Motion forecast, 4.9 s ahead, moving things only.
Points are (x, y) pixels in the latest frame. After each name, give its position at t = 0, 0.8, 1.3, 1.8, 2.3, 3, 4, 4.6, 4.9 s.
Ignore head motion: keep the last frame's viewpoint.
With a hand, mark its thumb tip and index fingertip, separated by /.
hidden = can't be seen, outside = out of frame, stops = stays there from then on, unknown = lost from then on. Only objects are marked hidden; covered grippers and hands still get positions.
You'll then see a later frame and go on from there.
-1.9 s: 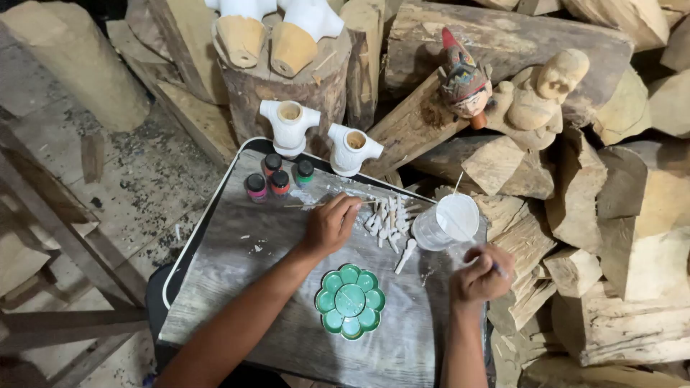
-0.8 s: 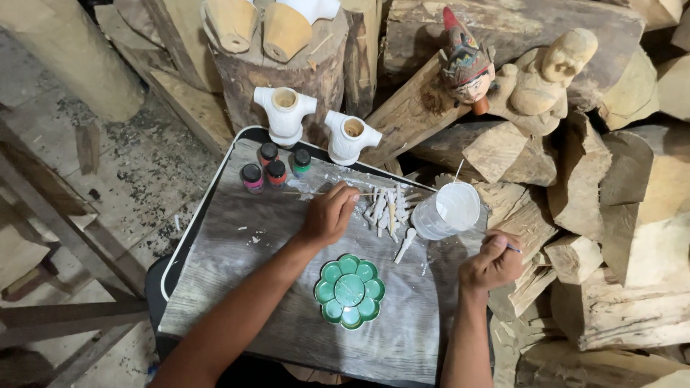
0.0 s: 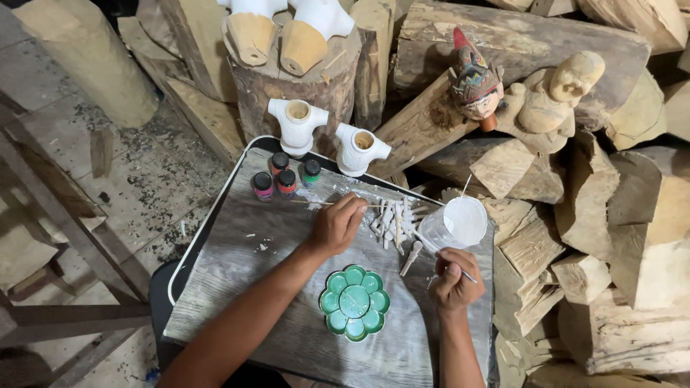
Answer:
right hand: (458, 264)/(442, 255) (454, 263)/(439, 255) (450, 261)/(437, 250) (448, 259)/(435, 250) (452, 258)/(438, 251) (452, 260)/(437, 255) (448, 264)/(432, 257) (451, 262)/(437, 251) (443, 266)/(434, 252)

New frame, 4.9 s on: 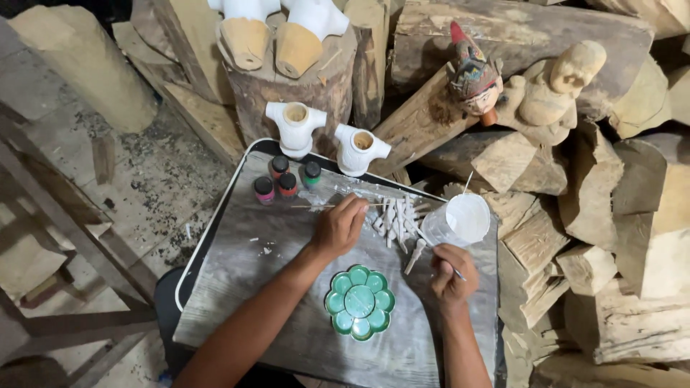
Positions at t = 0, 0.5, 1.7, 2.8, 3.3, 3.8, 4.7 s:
thin paintbrush: (441, 254) (434, 260) (433, 260) (452, 244) (449, 241) stops
thin wooden skewer: (337, 206) (339, 208) (344, 212) (348, 216) stops
small carved wooden puppet arm: (400, 220) (400, 220) (402, 223) (414, 213) stops
left hand: (365, 208)/(369, 209) (368, 210)/(373, 208) (371, 212)/(376, 210) (375, 224)/(383, 222) stops
right hand: (447, 266)/(436, 251) (436, 267)/(424, 258) (433, 266)/(420, 257) (469, 260)/(454, 250) (466, 254)/(451, 246) (467, 253)/(452, 247) (456, 252)/(446, 244)

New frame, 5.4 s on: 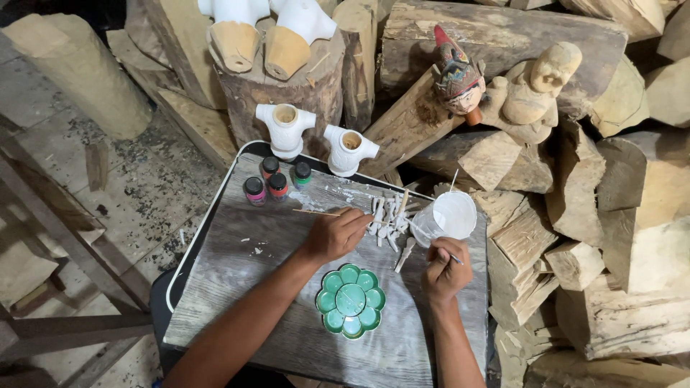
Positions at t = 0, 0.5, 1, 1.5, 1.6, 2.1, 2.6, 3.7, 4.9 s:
left hand: (365, 222)/(373, 221) (366, 222)/(373, 221) (368, 223)/(377, 220) (370, 223)/(378, 218) (367, 220)/(373, 220) (372, 224)/(375, 219) (361, 214)/(369, 210) (361, 209)/(364, 204) (363, 214)/(369, 211)
right hand: (445, 250)/(434, 244) (447, 250)/(434, 243) (437, 251)/(428, 242) (424, 248)/(415, 242) (434, 247)/(423, 242) (427, 246)/(418, 239) (441, 261)/(430, 248) (426, 248)/(415, 242) (451, 248)/(438, 240)

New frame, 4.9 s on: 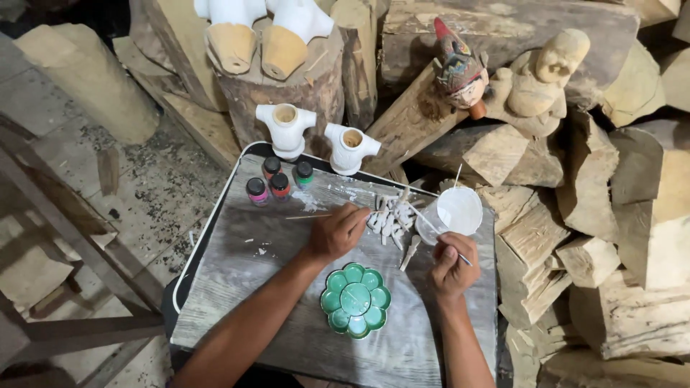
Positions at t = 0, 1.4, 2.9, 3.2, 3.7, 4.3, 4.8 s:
thin paintbrush: (440, 234) (422, 242) (478, 226) (489, 240) (431, 228) stops
right hand: (455, 247)/(442, 239) (422, 241)/(414, 235) (478, 221)/(471, 221) (497, 253)/(489, 240) (439, 245)/(431, 233) (437, 242)/(428, 233) (437, 240)/(429, 231)

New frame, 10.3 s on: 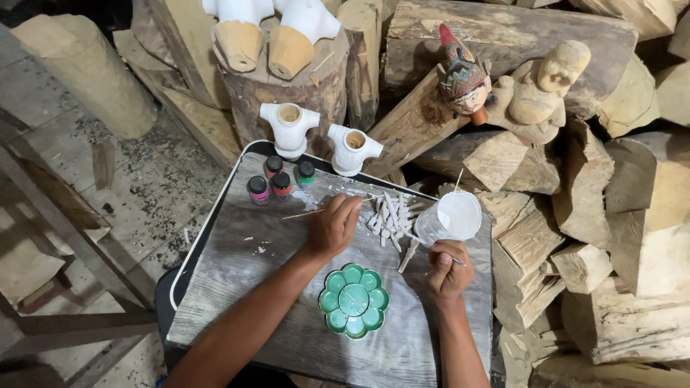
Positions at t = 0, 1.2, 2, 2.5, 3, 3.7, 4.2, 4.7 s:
thin paintbrush: (434, 249) (433, 240) (419, 244) (411, 242) (423, 240) (425, 241) (434, 248) (433, 243)
right hand: (449, 255)/(433, 250) (438, 245)/(426, 237) (421, 248)/(412, 241) (410, 242)/(403, 236) (426, 244)/(415, 236) (427, 243)/(419, 232) (438, 253)/(427, 245) (440, 249)/(429, 240)

